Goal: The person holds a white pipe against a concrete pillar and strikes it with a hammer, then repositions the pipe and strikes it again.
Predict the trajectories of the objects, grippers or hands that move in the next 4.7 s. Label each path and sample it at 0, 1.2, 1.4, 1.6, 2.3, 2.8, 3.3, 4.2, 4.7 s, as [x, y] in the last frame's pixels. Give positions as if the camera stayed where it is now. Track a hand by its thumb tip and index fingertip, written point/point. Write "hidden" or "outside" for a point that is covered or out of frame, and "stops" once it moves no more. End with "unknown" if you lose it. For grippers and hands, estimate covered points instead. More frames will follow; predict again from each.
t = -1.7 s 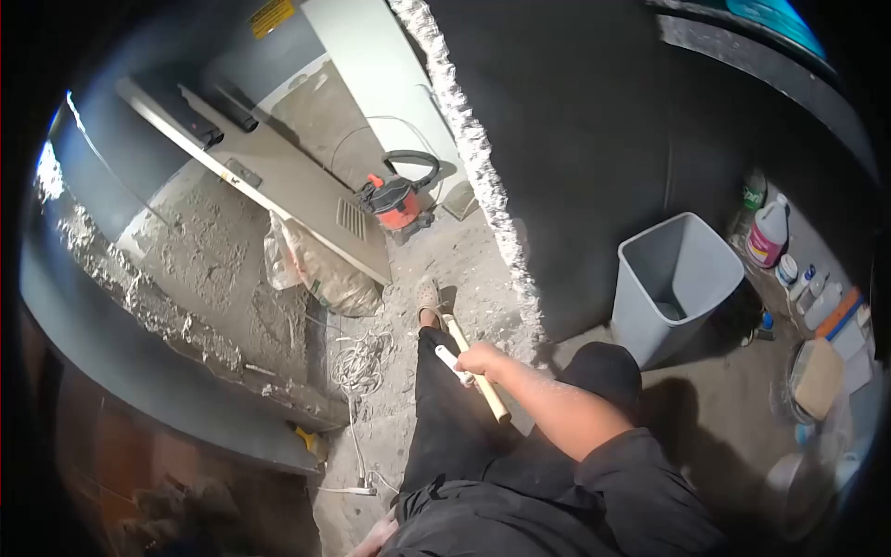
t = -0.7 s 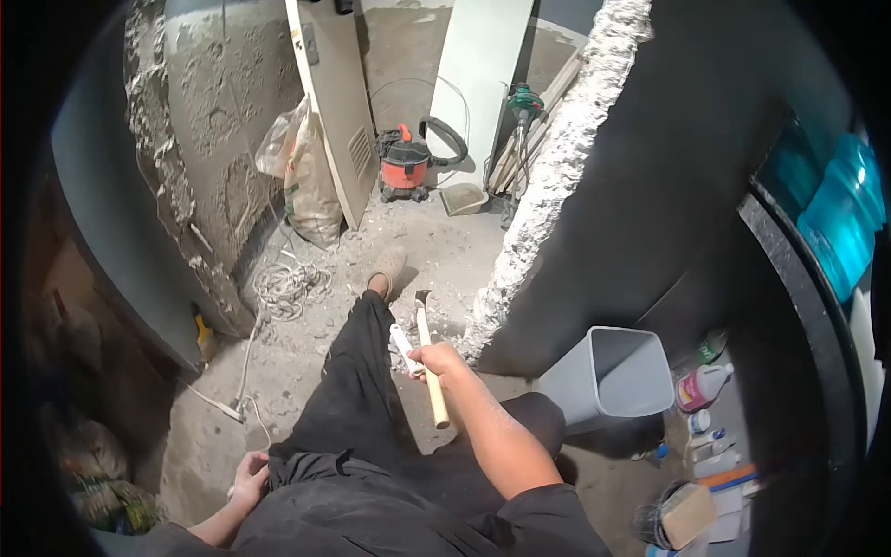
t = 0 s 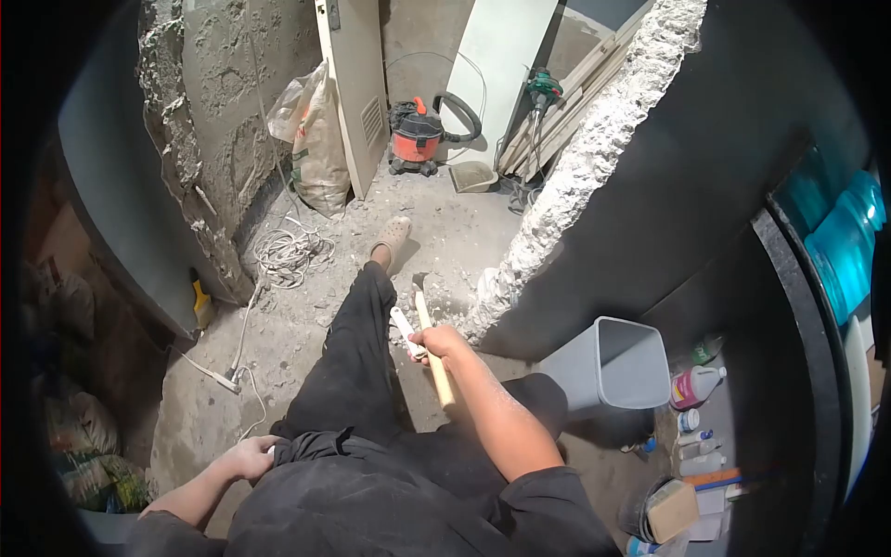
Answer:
left hand: [284, 457]/[284, 446] [247, 437]/[255, 432] [269, 405]/[265, 392] [279, 431]/[282, 425] [275, 459]/[286, 434] [290, 457]/[291, 427] [291, 459]/[289, 428] [278, 447]/[286, 437] [277, 435]/[278, 426]

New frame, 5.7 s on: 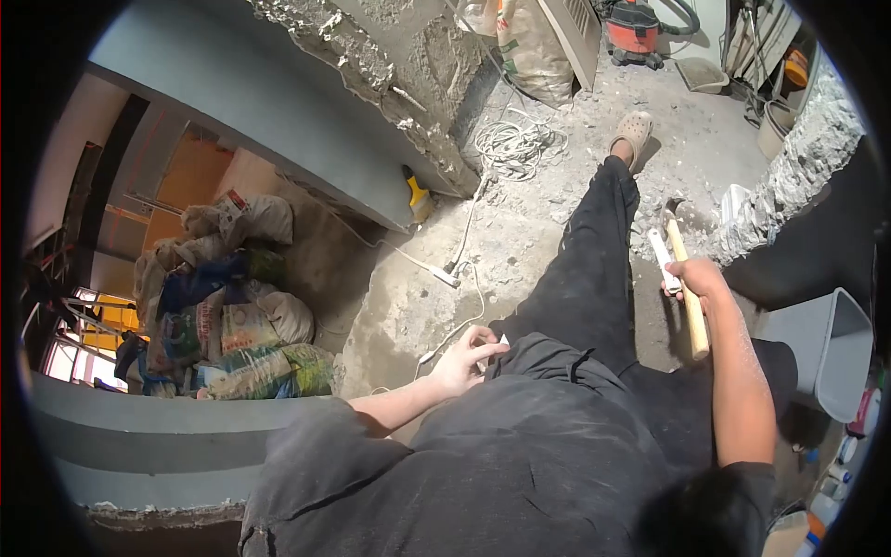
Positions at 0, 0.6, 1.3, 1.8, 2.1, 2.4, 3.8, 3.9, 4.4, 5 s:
claw hammer with wooden handle: [686, 276] [693, 279] [691, 284] [693, 287] [694, 286] [695, 283] [697, 287] [697, 289] [696, 293] [694, 296]
short white pipe with nail: [664, 260] [670, 262] [668, 268] [672, 268] [674, 267] [676, 267] [677, 268] [675, 271] stops
left hand: [492, 376]/[505, 349] [473, 382]/[473, 390] [474, 382]/[477, 382] [493, 382]/[505, 356] [517, 358]/[515, 363] [506, 369]/[500, 375] [464, 374]/[470, 372] [460, 357]/[466, 357] [482, 344]/[490, 348] [491, 375]/[501, 357]
right hand: [669, 268]/[668, 272] [676, 270]/[674, 274] [672, 275]/[672, 278] [676, 276]/[674, 279] [679, 274]/[676, 278] [680, 271]/[676, 275] [680, 277]/[679, 281] [680, 279]/[678, 283] [680, 284]/[678, 288] [678, 286]/[676, 291]

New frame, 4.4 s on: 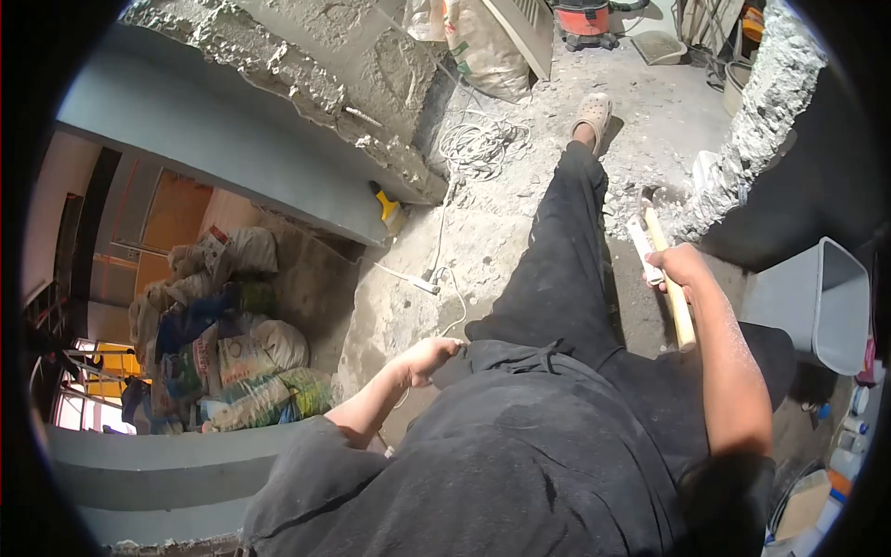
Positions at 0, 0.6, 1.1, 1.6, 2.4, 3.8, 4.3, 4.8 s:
claw hammer with wooden handle: [668, 266] [666, 269] [669, 278] [675, 286] [683, 283] [715, 287] [728, 295] [828, 192]
short white pipe with nail: [643, 251] [642, 254] [644, 260] [653, 267] [661, 263] [703, 263] [704, 251] [749, 60]
left hand: [456, 346]/[465, 349] [467, 375]/[477, 356] [481, 372]/[484, 369] [499, 327]/[491, 346] [507, 328]/[504, 348] [571, 312]/[550, 276] [697, 317]/[691, 315] [783, 107]/[789, 126]
right hand: [650, 259]/[648, 263] [647, 261]/[647, 267] [650, 265]/[651, 269] [657, 273]/[659, 277] [667, 271]/[663, 272] [702, 275]/[706, 269] [709, 286]/[709, 280] [810, 200]/[815, 203]

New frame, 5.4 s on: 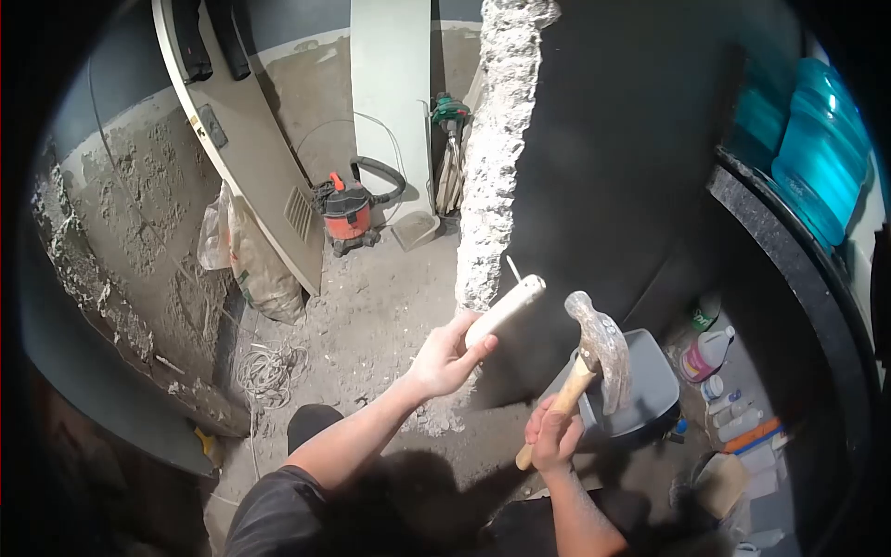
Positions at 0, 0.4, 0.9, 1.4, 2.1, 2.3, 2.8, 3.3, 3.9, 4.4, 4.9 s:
claw hammer with wooden handle: [575, 382] [569, 357] [557, 347] [478, 369] [561, 329] [579, 324] [574, 322] [567, 326] [557, 342] [535, 322] [541, 345]
short white pipe with nail: [501, 312] [502, 246] [508, 240] [514, 235] [490, 230] [489, 226] [502, 215] [499, 237] [497, 242] [496, 234] [499, 232]
left hand: [493, 340]/[487, 328] [493, 274]/[491, 271] [495, 265]/[489, 266] [496, 267]/[486, 235] [477, 248]/[460, 238] [478, 246]/[462, 240] [492, 235]/[478, 247] [492, 273]/[470, 263] [487, 273]/[473, 261] [479, 269]/[468, 264] [483, 271]/[479, 264]
right hand: [554, 410]/[542, 407] [562, 390]/[527, 389] [519, 350]/[519, 347] [480, 357]/[489, 350] [515, 320]/[517, 344] [529, 309]/[522, 335] [517, 314]/[525, 338] [523, 318]/[525, 339] [512, 329]/[513, 345] [509, 333]/[510, 333] [513, 342]/[515, 349]

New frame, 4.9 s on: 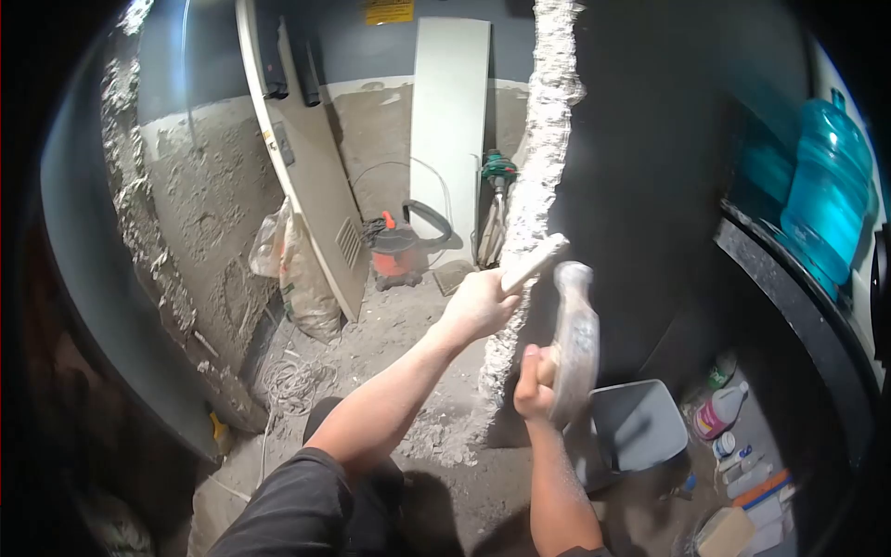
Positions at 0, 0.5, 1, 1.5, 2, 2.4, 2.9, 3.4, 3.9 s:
claw hammer with wooden handle: [557, 359] [577, 364] [567, 385] [541, 365] [589, 374] [553, 353] [555, 383] [582, 336] [579, 324]
short white pipe with nail: [530, 265] [524, 267] [521, 266] [528, 273] [533, 255] [529, 251] [528, 249] [509, 272] [400, 315]
left hand: [515, 294]/[512, 289] [509, 296]/[504, 292] [508, 291]/[506, 289] [509, 294]/[507, 289] [515, 280]/[514, 276] [513, 277]/[512, 276] [511, 277]/[508, 276] [500, 299]/[494, 295] [400, 326]/[405, 336]
right hand: [533, 354]/[534, 361] [545, 353]/[546, 364] [536, 353]/[535, 370] [519, 348]/[522, 352] [548, 345]/[547, 359] [529, 342]/[530, 349] [529, 346]/[534, 355] [549, 334]/[552, 345] [578, 343]/[543, 351]

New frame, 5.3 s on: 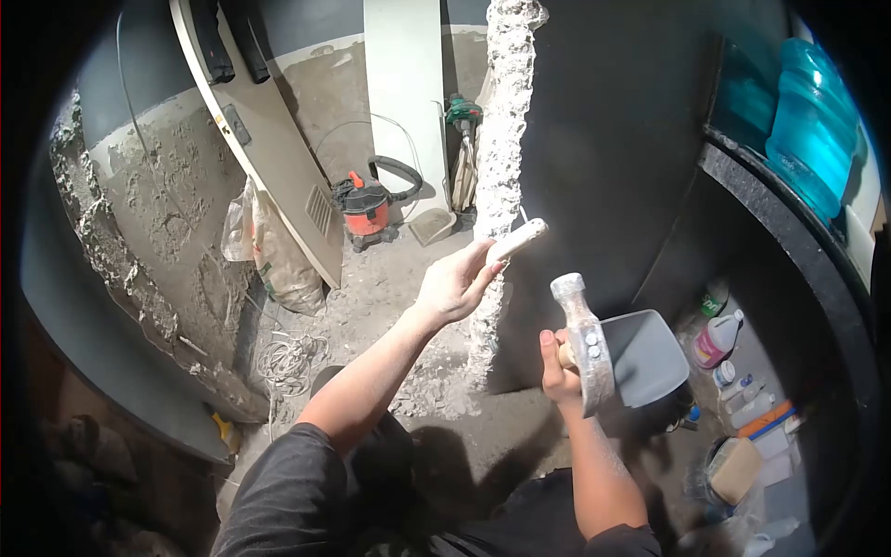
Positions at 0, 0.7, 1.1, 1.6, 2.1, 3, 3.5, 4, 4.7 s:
claw hammer with wooden handle: [574, 354] [566, 373] [530, 350] [540, 354] [547, 317] [545, 297] [548, 295] [577, 275] [582, 309]
short white pipe with nail: [511, 244] [502, 236] [495, 234] [493, 233] [493, 228] [492, 230] [486, 224] [410, 247] [511, 218]
left hand: [496, 264]/[492, 245] [485, 258]/[482, 237] [481, 256]/[481, 237] [478, 254]/[481, 237] [479, 250]/[480, 231] [486, 251]/[486, 242] [480, 245]/[481, 240] [422, 261]/[437, 267] [499, 241]/[491, 233]
right hand: [543, 336]/[549, 350] [539, 330]/[539, 341] [521, 329]/[522, 339] [525, 327]/[529, 326] [529, 318]/[531, 324] [528, 309]/[540, 326] [527, 309]/[537, 331] [554, 296]/[557, 289] [564, 344]/[541, 331]

